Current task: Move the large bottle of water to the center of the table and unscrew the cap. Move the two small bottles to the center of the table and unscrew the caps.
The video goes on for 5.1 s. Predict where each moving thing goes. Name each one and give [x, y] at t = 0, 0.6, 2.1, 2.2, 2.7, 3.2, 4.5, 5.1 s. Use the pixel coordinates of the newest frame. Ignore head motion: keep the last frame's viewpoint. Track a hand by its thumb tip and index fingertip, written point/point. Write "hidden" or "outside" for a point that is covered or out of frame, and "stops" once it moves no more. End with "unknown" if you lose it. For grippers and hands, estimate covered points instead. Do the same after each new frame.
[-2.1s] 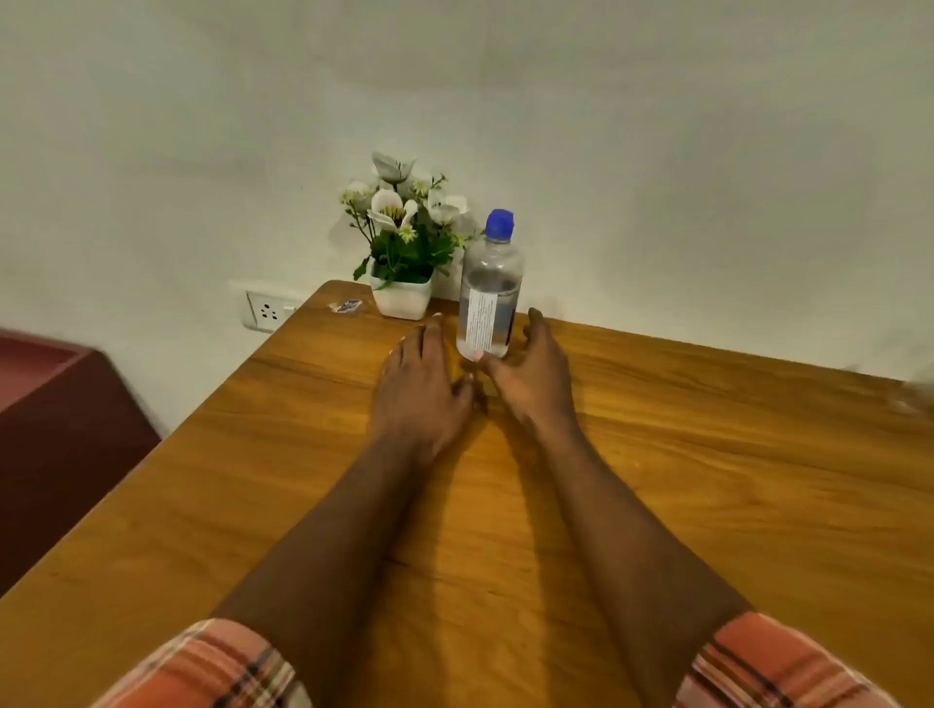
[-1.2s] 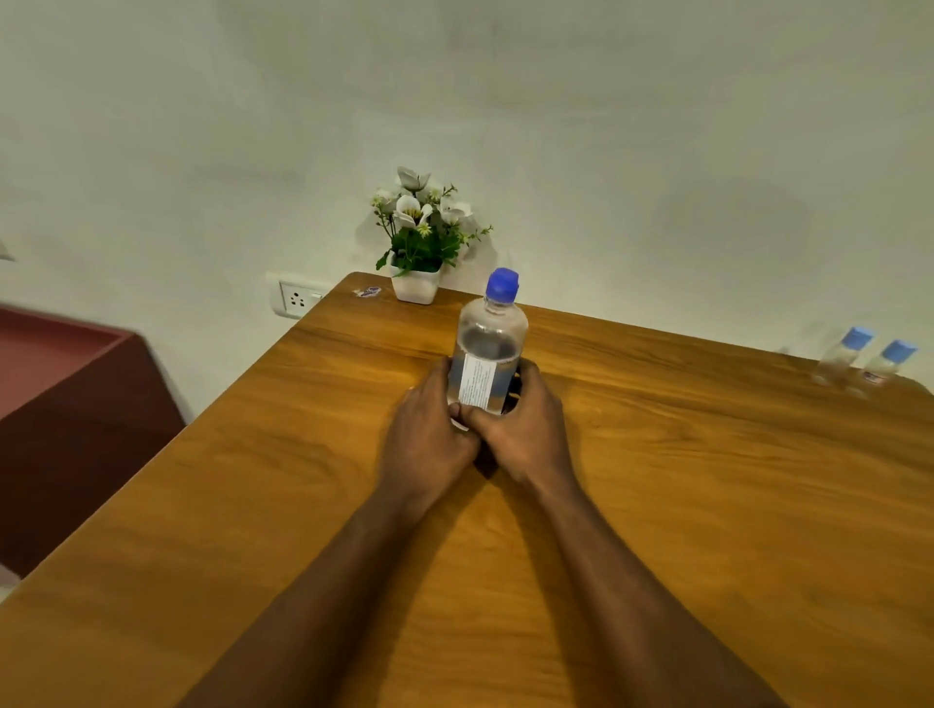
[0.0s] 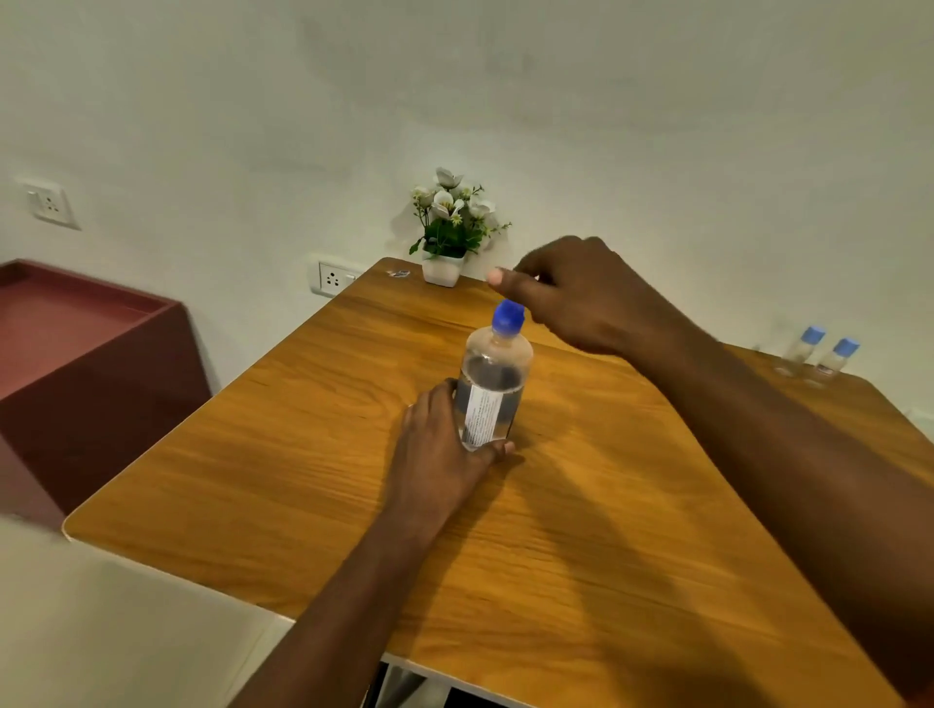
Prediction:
dark blue bottle cap: [508, 317] [507, 316] [552, 392] [539, 412] [523, 420] stops
small clear bottle: [827, 369] [827, 369] [827, 369] [827, 369] [827, 369] [827, 369] [835, 378] [799, 449]
small light blue cap: [845, 347] [845, 347] [845, 347] [845, 347] [845, 347] [845, 347] [853, 357] [840, 427]
left hand: [515, 442]/[456, 375] [514, 437]/[459, 377] [503, 426]/[453, 374] [504, 427]/[454, 373] [463, 462]/[427, 381] [710, 496]/[704, 448] [767, 381]/[757, 360] [752, 466]/[744, 427]
right hand: [483, 270]/[508, 302] [467, 292]/[508, 296] [546, 403]/[552, 375] [533, 424]/[545, 385] [531, 439]/[564, 385] [724, 483]/[732, 448] [814, 384]/[830, 378] [766, 451]/[784, 447]

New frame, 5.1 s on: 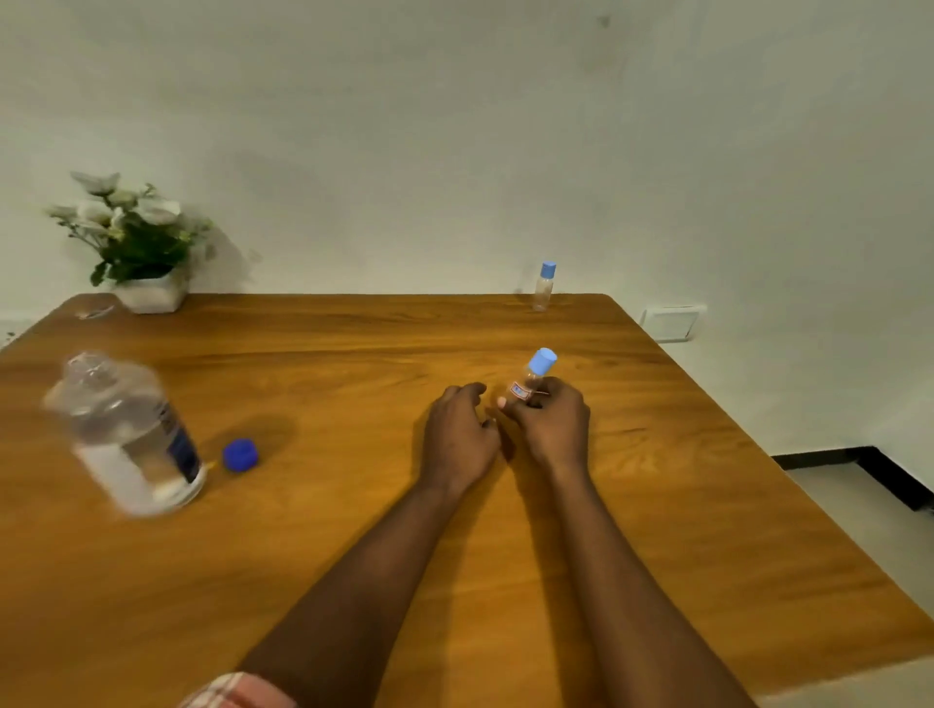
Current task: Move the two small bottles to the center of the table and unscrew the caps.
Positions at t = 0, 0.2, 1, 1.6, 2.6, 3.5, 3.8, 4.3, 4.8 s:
small clear bottle: [522, 390] [478, 415] [386, 422] [379, 407] [398, 417] [380, 358] [392, 359] [383, 368] [377, 373]
small light blue cap: [541, 361] [503, 387] [423, 412] [419, 401] [441, 408] [446, 382] [446, 384] [428, 382] [432, 381]
left hand: [490, 419]/[481, 382] [453, 439]/[455, 411] [370, 433]/[371, 396] [357, 424]/[359, 387] [381, 431]/[383, 401] [372, 385]/[376, 360] [391, 382]/[386, 362] [380, 382]/[367, 362] [377, 394]/[356, 368]
right hand: [499, 400]/[516, 389] [450, 427]/[471, 416] [423, 414]/[421, 396] [426, 412]/[431, 374] [444, 422]/[421, 385] [438, 393]/[444, 360] [437, 394]/[445, 368] [429, 391]/[448, 342] [427, 392]/[463, 332]

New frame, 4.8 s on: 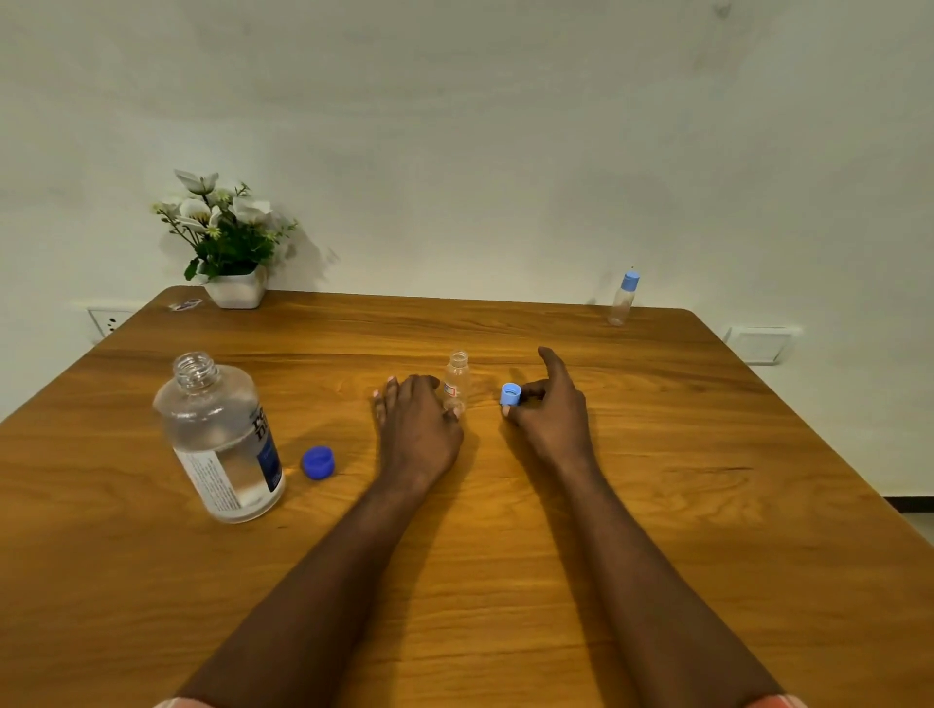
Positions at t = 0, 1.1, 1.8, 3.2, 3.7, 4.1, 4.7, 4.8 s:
small clear bottle: [620, 305] [620, 305] [633, 315] [498, 466] [492, 464] [496, 474] [506, 475] [509, 468]
small light blue cap: [629, 280] [629, 280] [642, 292] [539, 453] [535, 455] [540, 470] [558, 466] [560, 456]
left hand: [454, 404]/[433, 375] [615, 380]/[611, 351] [603, 342]/[596, 319] [482, 477]/[484, 439] [471, 474]/[473, 428] [469, 479]/[475, 436] [480, 482]/[485, 435] [483, 482]/[488, 437]
right hand: [504, 406]/[545, 345] [634, 359]/[659, 339] [620, 324]/[632, 315] [534, 470]/[532, 429] [541, 477]/[541, 422] [546, 483]/[539, 444] [550, 483]/[543, 452] [554, 478]/[550, 443]

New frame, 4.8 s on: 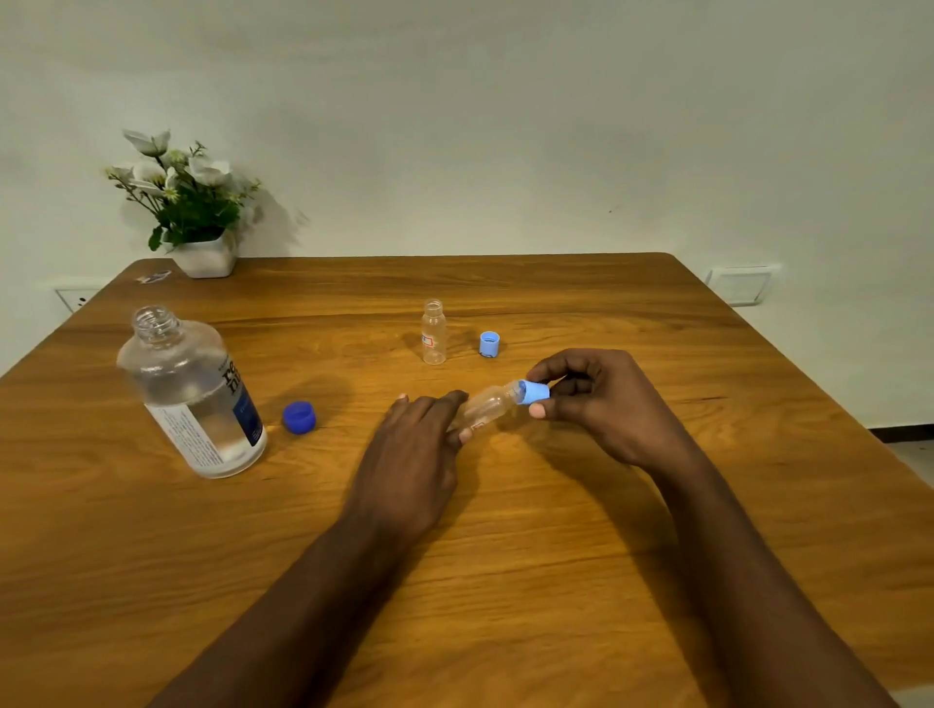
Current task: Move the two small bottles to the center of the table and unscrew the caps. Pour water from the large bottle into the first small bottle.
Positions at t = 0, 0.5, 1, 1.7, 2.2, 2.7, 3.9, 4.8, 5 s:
large clear water bottle: [193, 396] [193, 396] [193, 396] [193, 396] [193, 396] [193, 396] [198, 380] [232, 383] [232, 384]
small clear bottle: [486, 407] [516, 397] [541, 379] [540, 381] [530, 383] [391, 427] [335, 411] [325, 411] [325, 412]
small light blue cap: [534, 391] [562, 370] [606, 372] [599, 383] stops
left hand: [462, 423]/[465, 380] [523, 418]/[507, 386] [548, 395]/[539, 381] [520, 422]/[496, 368] [464, 434]/[450, 386] [349, 460]/[345, 425] [244, 425]/[171, 361] [234, 430]/[188, 358] [230, 426]/[185, 356]
right hand: [530, 414]/[525, 381] [554, 386]/[556, 354] [598, 377]/[609, 358] [622, 379]/[641, 354] [516, 410]/[536, 375] [382, 458]/[397, 424] [325, 444]/[333, 406] [320, 448]/[317, 411] [324, 451]/[319, 416]

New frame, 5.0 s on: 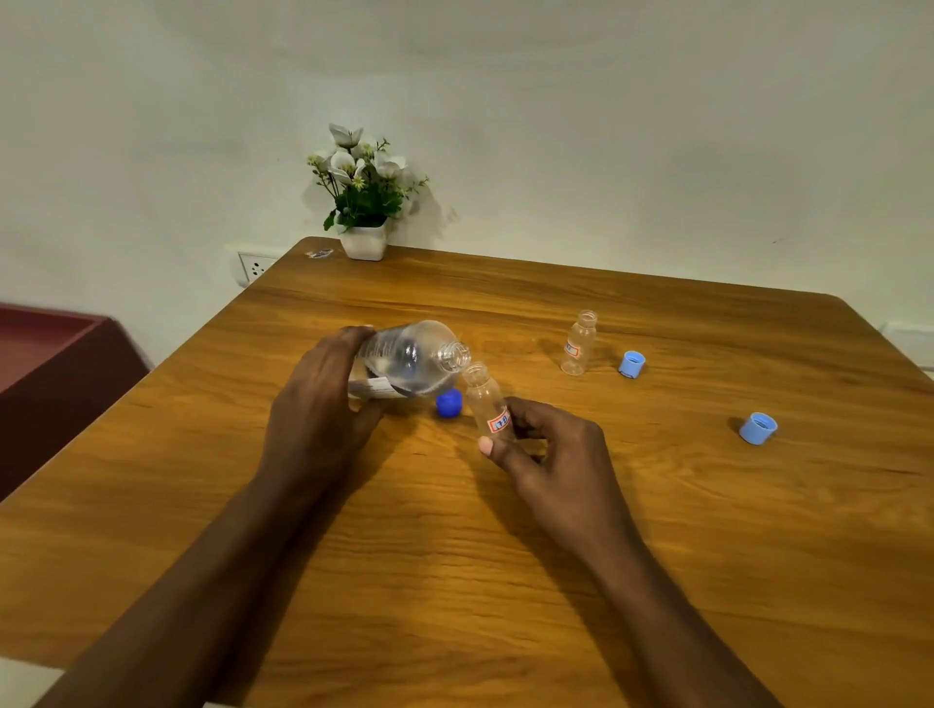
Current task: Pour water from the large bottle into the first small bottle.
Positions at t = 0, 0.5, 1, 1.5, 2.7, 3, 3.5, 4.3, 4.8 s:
large clear water bottle: [404, 362] [396, 358] [392, 355] stops
left hand: [392, 400]/[369, 330] [376, 396]/[359, 325] [364, 391]/[351, 318] [356, 384]/[344, 314] [343, 377]/[338, 309] stops

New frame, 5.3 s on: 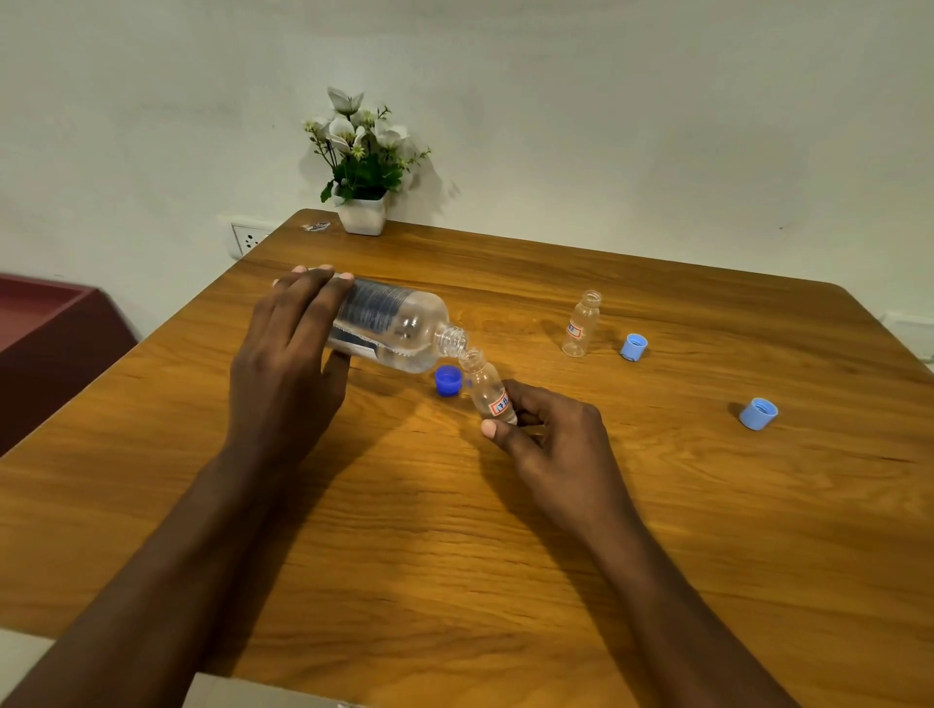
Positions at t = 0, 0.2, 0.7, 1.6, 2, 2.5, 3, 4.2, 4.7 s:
large clear water bottle: [388, 326] [388, 326] [389, 325] [388, 326] [388, 325] [389, 325] [389, 326] [412, 346] [400, 335]
left hand: [335, 348]/[336, 278] [335, 346]/[335, 277] [335, 346]/[337, 276] [335, 346]/[336, 276] [334, 344]/[336, 277] [335, 344]/[335, 276] [334, 345]/[336, 277] [384, 386]/[370, 308] [392, 384]/[362, 310]
right hand: [487, 423]/[479, 396] [487, 422]/[479, 393] [486, 422]/[480, 388] [486, 422]/[483, 377] [486, 424]/[481, 389] [487, 423]/[478, 390] [485, 424]/[483, 386] [481, 416]/[481, 373] [481, 413]/[482, 378]

